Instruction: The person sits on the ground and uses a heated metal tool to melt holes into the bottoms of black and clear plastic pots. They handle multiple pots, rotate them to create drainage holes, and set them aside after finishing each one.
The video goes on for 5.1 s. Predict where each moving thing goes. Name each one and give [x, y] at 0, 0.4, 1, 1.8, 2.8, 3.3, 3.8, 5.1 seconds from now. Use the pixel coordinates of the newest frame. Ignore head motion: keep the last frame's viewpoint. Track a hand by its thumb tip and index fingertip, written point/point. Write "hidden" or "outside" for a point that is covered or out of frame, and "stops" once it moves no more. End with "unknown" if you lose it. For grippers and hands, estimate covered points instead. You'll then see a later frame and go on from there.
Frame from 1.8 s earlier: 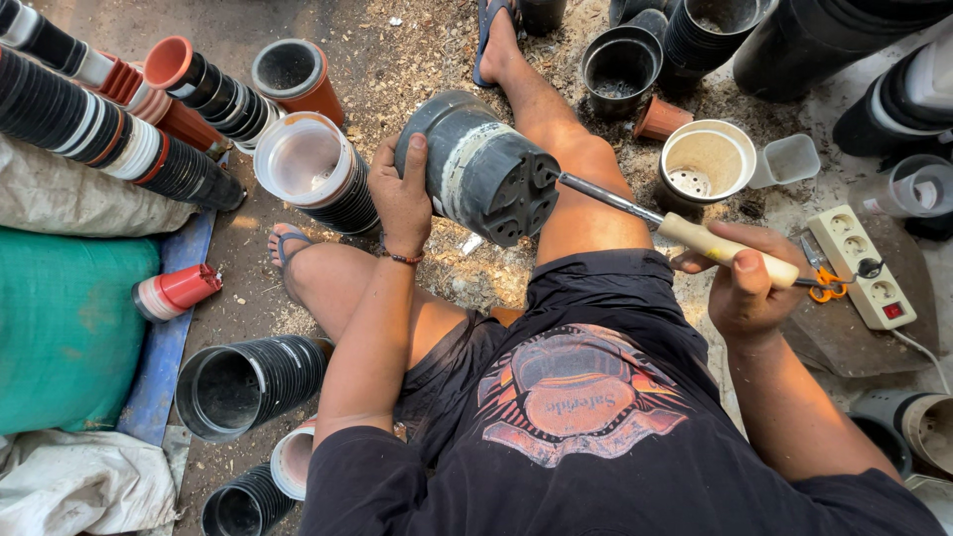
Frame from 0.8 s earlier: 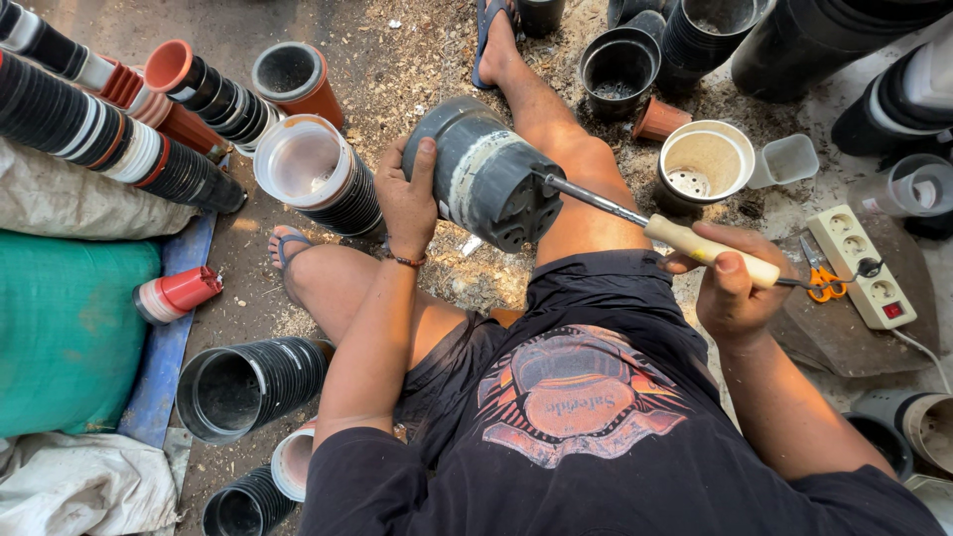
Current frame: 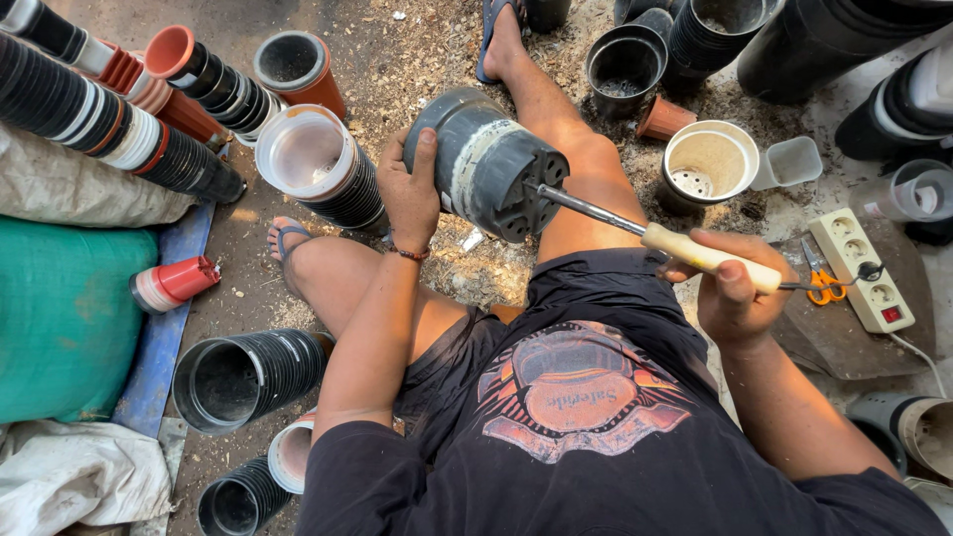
black pot with white band: [485, 164] [482, 161] [479, 160] [480, 162] [424, 162] [415, 159] [461, 142] [420, 135]
soldering iron with cream handle: [660, 237] [651, 246] [638, 262] [632, 268] [800, 287] [789, 271] stops
left hand: [428, 132]/[432, 132] [421, 131]/[427, 131] [406, 130]/[421, 125] [407, 131]/[423, 131] [386, 140]/[411, 129] [390, 146]/[410, 132] [383, 119]/[407, 110] [340, 136]/[361, 130]
right hand: [735, 265]/[702, 236] [727, 273]/[690, 243] [703, 282]/[671, 255] [700, 291]/[667, 265] [860, 296]/[836, 297] [837, 300]/[784, 291] [669, 209]/[669, 201] [436, 202]/[424, 184]

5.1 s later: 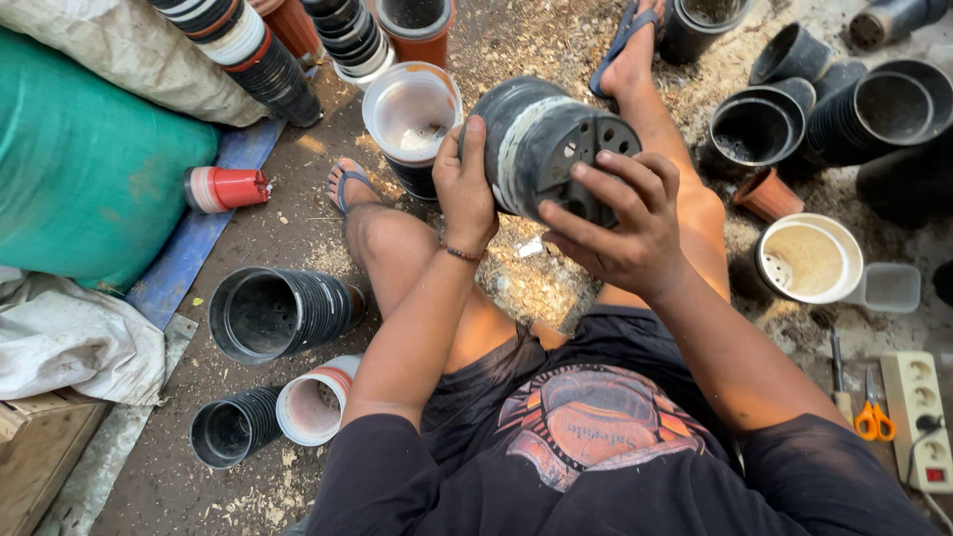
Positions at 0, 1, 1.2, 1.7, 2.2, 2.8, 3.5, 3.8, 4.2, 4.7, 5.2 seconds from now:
black pot with white band: [548, 152] [472, 106] [467, 124] [455, 84] [190, 305] [252, 302] stops
left hand: [469, 126]/[489, 123] [401, 106]/[408, 111] [404, 105]/[409, 119] [405, 86]/[393, 94] [215, 283]/[195, 280] [327, 212]/[301, 196] [423, 179]/[369, 107] [424, 179]/[373, 108] [427, 179]/[377, 106] [430, 167]/[371, 101] [429, 162]/[376, 97]
right hand: [549, 238]/[550, 222] [523, 142]/[530, 57] [562, 56]/outside [570, 56]/[590, 15] [581, 132]/[578, 109] [480, 129]/[475, 103] [421, 171]/[419, 160] [422, 169]/[419, 158] [419, 169]/[420, 162] [415, 154]/[418, 152] [419, 151]/[423, 150]

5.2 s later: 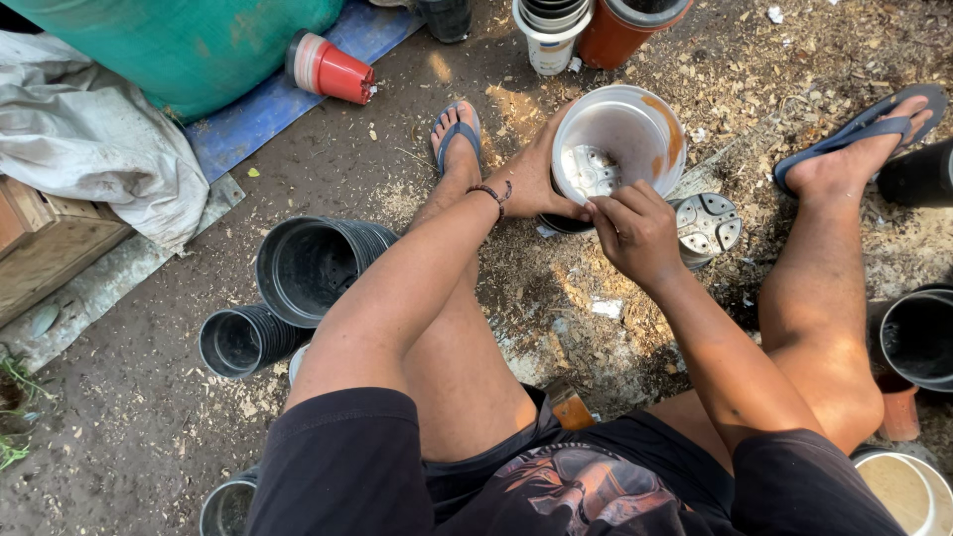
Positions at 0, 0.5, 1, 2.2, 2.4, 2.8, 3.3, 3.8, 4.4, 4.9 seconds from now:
large clear plastic pot: [618, 147] [621, 149] [623, 144] [795, 132] [758, 167] [784, 228] [900, 158] outside outside [950, 303]
smaller clear plastic pot: hidden hidden hidden [738, 146] [710, 180] [731, 221] [691, 186] [771, 188] [772, 303] [625, 359]
small scrap of orange tape: [673, 137] [673, 137] [677, 132] hidden hidden hidden hidden [824, 191] [826, 234] hidden
left hand: [590, 218]/[574, 97] [592, 216]/[572, 96] [594, 218]/[575, 100] [594, 233]/[567, 87] [630, 276]/[655, 117] [732, 300]/[747, 182] [646, 265]/[651, 147] [744, 248]/[836, 93] [740, 343]/[828, 253] [602, 386]/[647, 338]
right hand: [589, 205]/[595, 206] [592, 203]/[599, 205] [594, 201]/[599, 200] [928, 120]/[900, 168] [887, 163]/[841, 201] [853, 191]/[813, 187] outside outside outside outside

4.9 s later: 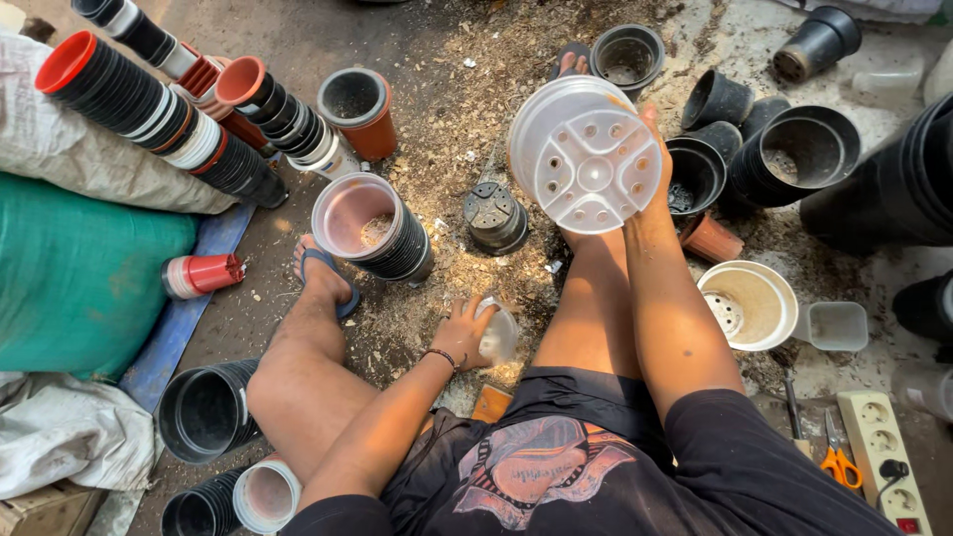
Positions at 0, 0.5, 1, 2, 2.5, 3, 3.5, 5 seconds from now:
large clear plastic pot: [585, 155] [605, 202] [620, 236] [542, 250] [424, 233] [339, 221] [352, 206] [321, 221]
smaller clear plastic pot: [494, 331] [471, 345] stops
small scrap of orange tape: hidden hidden hidden [499, 315] [458, 278] [397, 267] [398, 252] [241, 210]
wide strip of orange tape: hidden [646, 166] [669, 194] [565, 207] [418, 168] [309, 159] [316, 142] [248, 278]
left hand: [490, 361]/[496, 305] [593, 313]/[570, 190] [615, 315]/[588, 181] [462, 244]/[511, 186] [364, 230]/[384, 177] [288, 230]/[276, 188] [284, 208]/[309, 168] [323, 322]/[244, 178]
right hand: [653, 115]/[610, 118] [687, 144]/[631, 146] [741, 217]/[734, 216] [719, 402]/[722, 404] [462, 314]/[472, 309] [408, 294]/[428, 311] [389, 346]/[402, 340] [478, 289]/[502, 295]

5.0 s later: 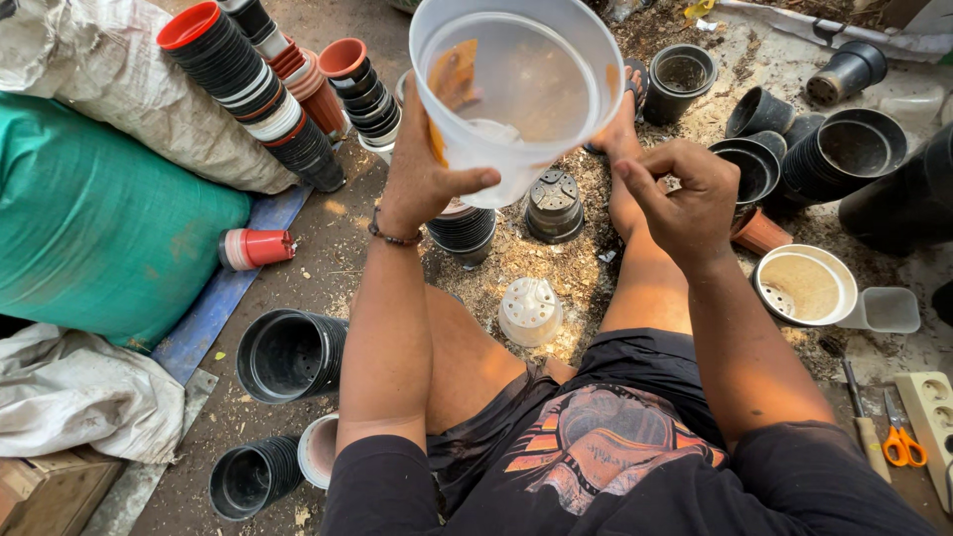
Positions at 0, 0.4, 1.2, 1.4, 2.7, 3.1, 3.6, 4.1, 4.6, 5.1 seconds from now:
large clear plastic pot: [514, 89] [501, 90] [513, 64] [506, 64] [354, 96] [379, 101] [454, 104] [497, 84] [492, 86] [485, 88]
small scrap of orange tape: [453, 74] [559, 98] [597, 65] [589, 93] [604, 106] hidden hidden hidden hidden hidden
wide strip of orange tape: [436, 141] [437, 121] [466, 138] [454, 132] hidden hidden hidden [563, 103] [552, 113] [565, 105]
left hand: [502, 176]/[445, 60] [500, 135]/[443, 70] [554, 138]/[426, 69] [538, 143]/[435, 67] [280, 128]/[344, 61] [290, 120]/[360, 60] [371, 102]/[436, 56] [481, 141]/[496, 71] [464, 136]/[481, 70] [501, 154]/[428, 50]
right hand: [624, 163]/[638, 176] [582, 138]/[609, 153] [584, 85]/[587, 92] [597, 101]/[597, 100] [626, 92]/[640, 90] [555, 149]/[562, 165] [519, 135]/[565, 8] [534, 137]/[610, 67] [554, 168]/[578, 120] [557, 155]/[575, 127]

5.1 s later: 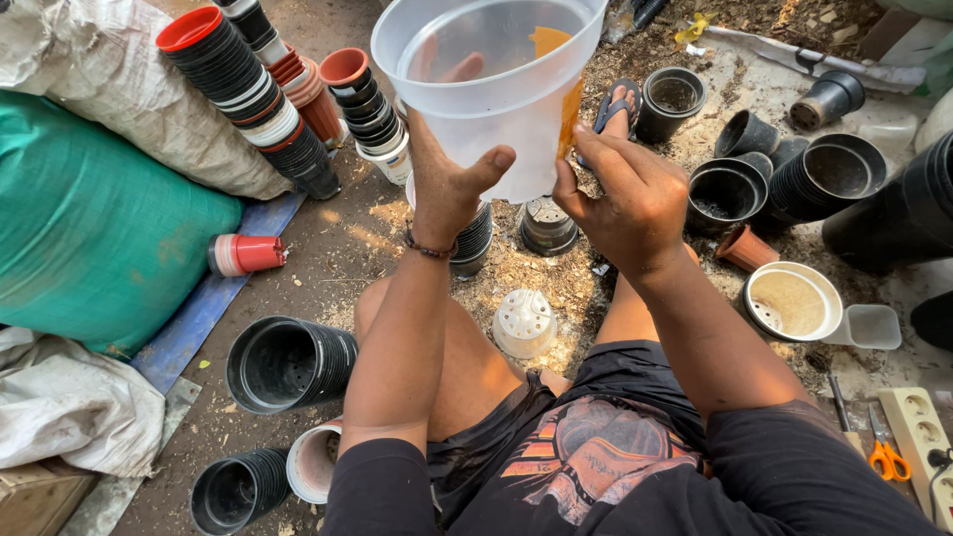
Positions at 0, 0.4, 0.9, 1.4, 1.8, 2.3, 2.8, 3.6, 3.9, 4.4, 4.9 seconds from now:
wide strip of orange tape: [569, 112] [557, 113] [556, 101] [565, 111] [561, 109] [593, 99] [611, 84] [575, 119] [591, 116] [612, 93] [599, 118]
left hand: [507, 155]/[436, 54] [490, 147]/[439, 56] [483, 133]/[448, 68] [485, 143]/[465, 69] [477, 139]/[468, 73] [461, 134]/[487, 82] [444, 131]/[485, 78] [459, 139]/[480, 72] [463, 146]/[480, 76] [465, 139]/[506, 89] [461, 153]/[486, 77]
right hand: [560, 159]/[579, 132] [553, 165]/[568, 125] [556, 162]/[568, 144] [577, 154]/[588, 148] [593, 142]/[592, 122] [621, 101]/[623, 111] [655, 93]/[644, 89] [606, 143]/[592, 124] [594, 125]/[598, 115] [637, 80]/[653, 96] [613, 122]/[614, 103]

